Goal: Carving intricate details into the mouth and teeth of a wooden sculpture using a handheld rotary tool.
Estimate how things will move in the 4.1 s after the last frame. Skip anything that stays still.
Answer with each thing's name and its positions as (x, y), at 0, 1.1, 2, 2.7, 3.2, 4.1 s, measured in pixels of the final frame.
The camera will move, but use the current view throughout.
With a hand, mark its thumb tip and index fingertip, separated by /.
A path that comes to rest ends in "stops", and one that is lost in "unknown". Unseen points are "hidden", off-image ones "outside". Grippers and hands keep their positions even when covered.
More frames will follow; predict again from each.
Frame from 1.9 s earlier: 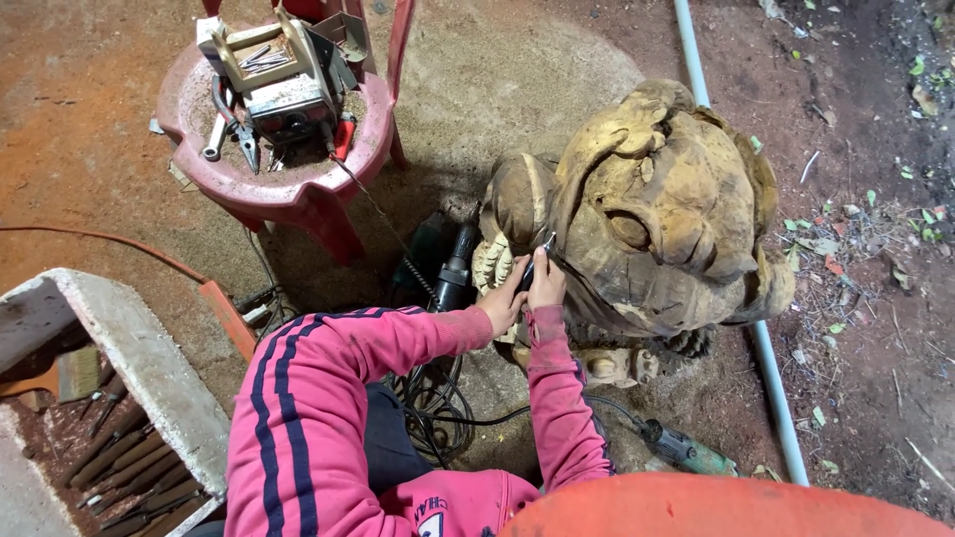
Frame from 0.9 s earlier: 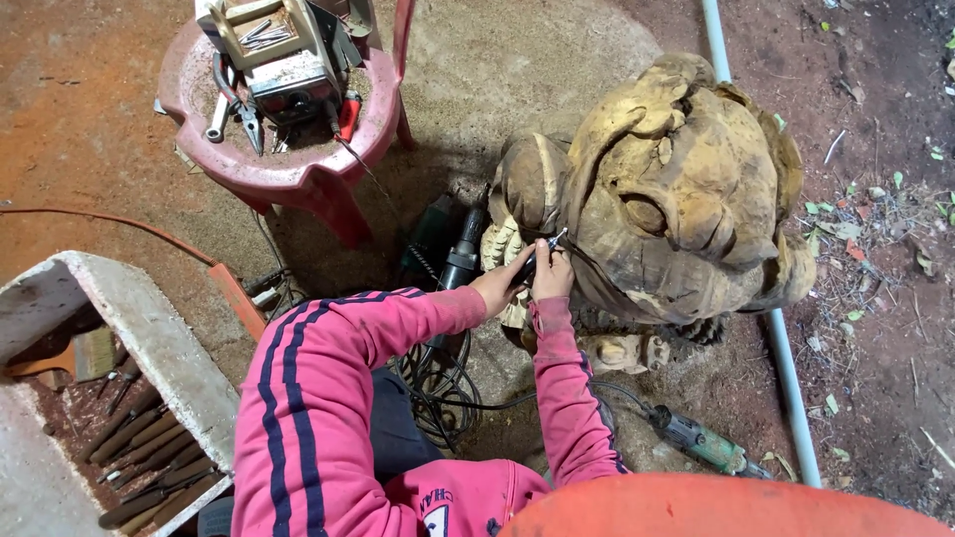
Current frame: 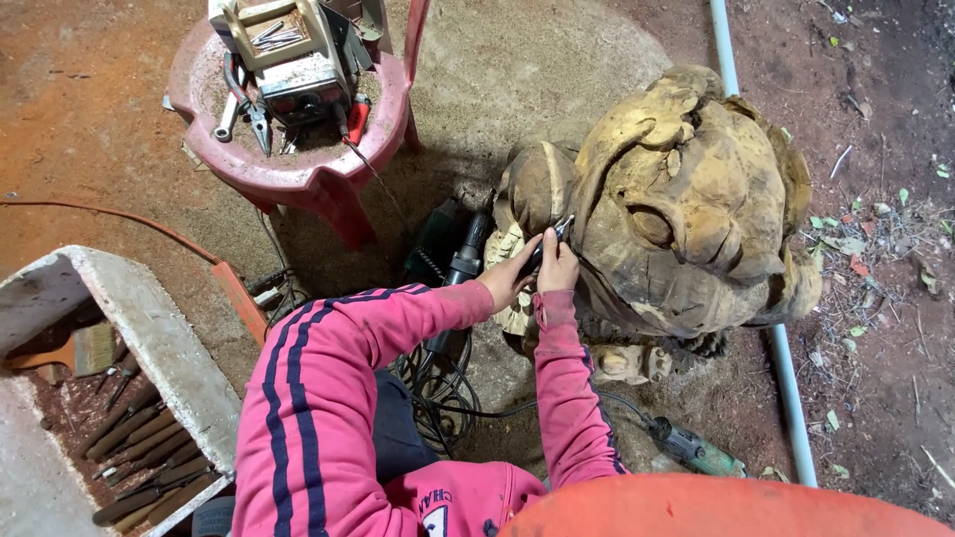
small black rotary carving handpiece: (539, 255) (538, 269) (530, 266) (485, 293) (528, 305) (546, 297)
left hand: (533, 279)/(540, 235) (534, 294)/(540, 249) (524, 293)/(533, 251) (488, 308)/(491, 285) (545, 323)/(538, 300) (550, 306)/(545, 288)
right hand: (548, 232)/(541, 257) (546, 243)/(536, 250) (536, 247)/(528, 263) (494, 278)/(482, 290) (526, 289)/(516, 307) (552, 279)/(542, 300)

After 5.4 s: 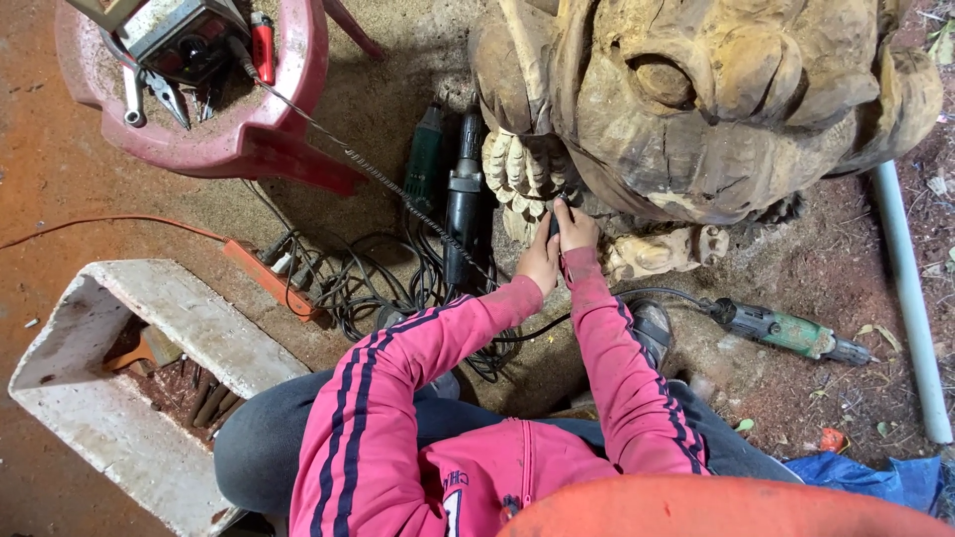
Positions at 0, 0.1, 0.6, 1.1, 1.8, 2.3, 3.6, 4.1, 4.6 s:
small black rotary carving handpiece: (554, 222) (553, 223) (550, 227) (546, 233) (541, 236) (540, 237) (541, 237) (534, 228) (540, 229)
left hand: (558, 236)/(553, 212) (558, 236)/(552, 212) (554, 243)/(548, 219) (551, 248)/(544, 223) (545, 247)/(539, 222) (545, 249)/(539, 224) (543, 251)/(537, 225) (547, 275)/(542, 253) (550, 246)/(541, 220)
right hand: (556, 199)/(555, 217) (556, 200)/(554, 218) (554, 206)/(555, 224) (547, 211)/(548, 224) (544, 212)/(541, 226) (545, 213)/(545, 230) (542, 214)/(542, 233) (528, 230)/(537, 238) (544, 205)/(538, 219)

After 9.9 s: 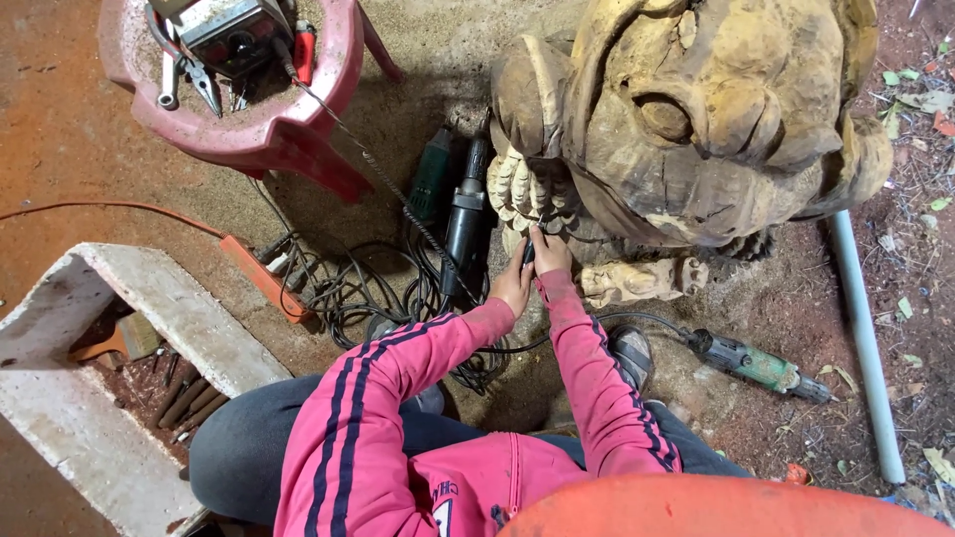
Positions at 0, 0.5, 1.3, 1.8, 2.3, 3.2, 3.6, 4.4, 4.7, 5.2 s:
small black rotary carving handpiece: (528, 252) (518, 254) (510, 244) (512, 241) (518, 233) (521, 232) (520, 229) (479, 260) (457, 250) (492, 249)
left hand: (530, 264)/(527, 239) (524, 265)/(521, 240) (516, 257)/(510, 233) (517, 254)/(511, 226) (519, 249)/(514, 219) (521, 248)/(514, 220) (520, 247)/(514, 219) (485, 279)/(479, 245) (456, 265)/(450, 240) (498, 255)/(492, 232)
right hand: (532, 229)/(531, 247) (523, 230)/(527, 254) (508, 220)/(506, 240) (513, 216)/(511, 236) (521, 208)/(518, 223) (525, 208)/(525, 226) (524, 205)/(524, 222) (478, 231)/(479, 244) (460, 226)/(456, 239) (494, 222)/(498, 243)

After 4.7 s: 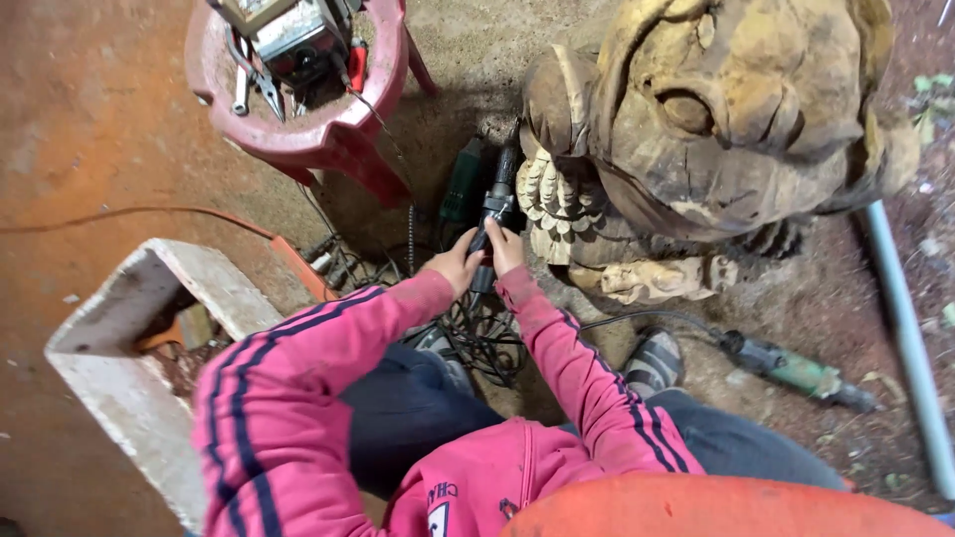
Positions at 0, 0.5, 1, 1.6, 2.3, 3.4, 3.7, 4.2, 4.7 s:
small black rotary carving handpiece: (482, 243) (517, 245) (521, 236) (521, 237) (523, 236) (530, 238) (529, 239) (528, 238) (509, 250)
left hand: (481, 255)/(476, 233) (522, 251)/(517, 230) (525, 247)/(518, 226) (525, 249)/(519, 226) (527, 248)/(521, 224) (533, 255)/(528, 230) (532, 254)/(525, 228) (531, 253)/(523, 227) (515, 469)/(510, 475)
right hand: (486, 221)/(482, 235) (519, 218)/(523, 241) (522, 215)/(521, 232) (520, 213)/(518, 226) (522, 215)/(517, 224) (528, 215)/(520, 218) (530, 214)/(524, 221) (528, 213)/(521, 220) (518, 220)/(504, 233)

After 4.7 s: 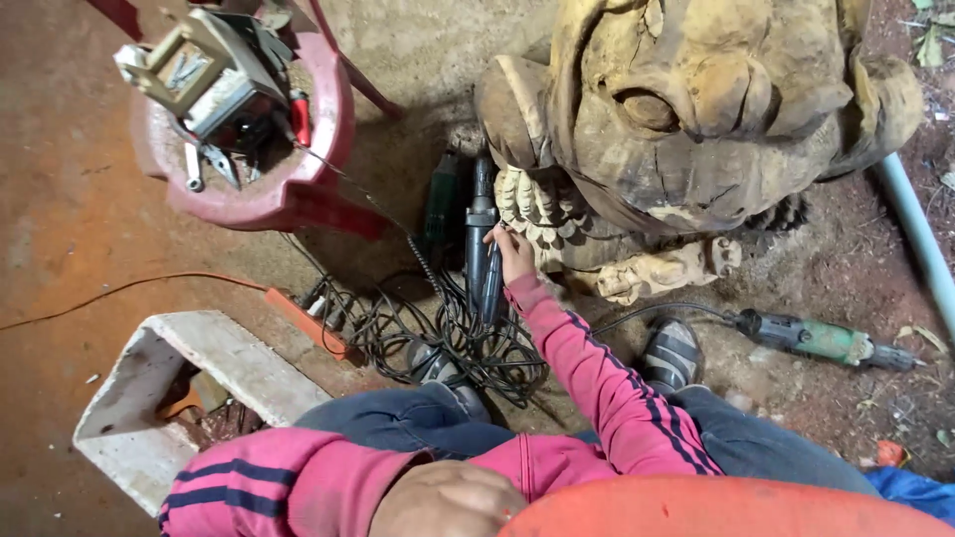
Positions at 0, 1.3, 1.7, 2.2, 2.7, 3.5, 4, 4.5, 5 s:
small black rotary carving handpiece: (494, 261) (533, 207) (534, 207) (534, 208) (537, 208) (536, 208) (533, 209) (535, 208) (541, 213)
left hand: outside (543, 251)/(525, 193) (541, 248)/(526, 189) (542, 250)/(524, 189) (541, 252)/(528, 191) (537, 253)/(526, 192) (537, 255)/(522, 195) (537, 255)/(524, 194) (538, 257)/(529, 195)
right hand: (498, 229)/(486, 244) (534, 180)/(524, 185) (537, 176)/(526, 188) (534, 176)/(527, 188) (537, 177)/(524, 187) (538, 178)/(524, 189) (532, 180)/(522, 189) (535, 177)/(523, 188) (542, 184)/(529, 192)

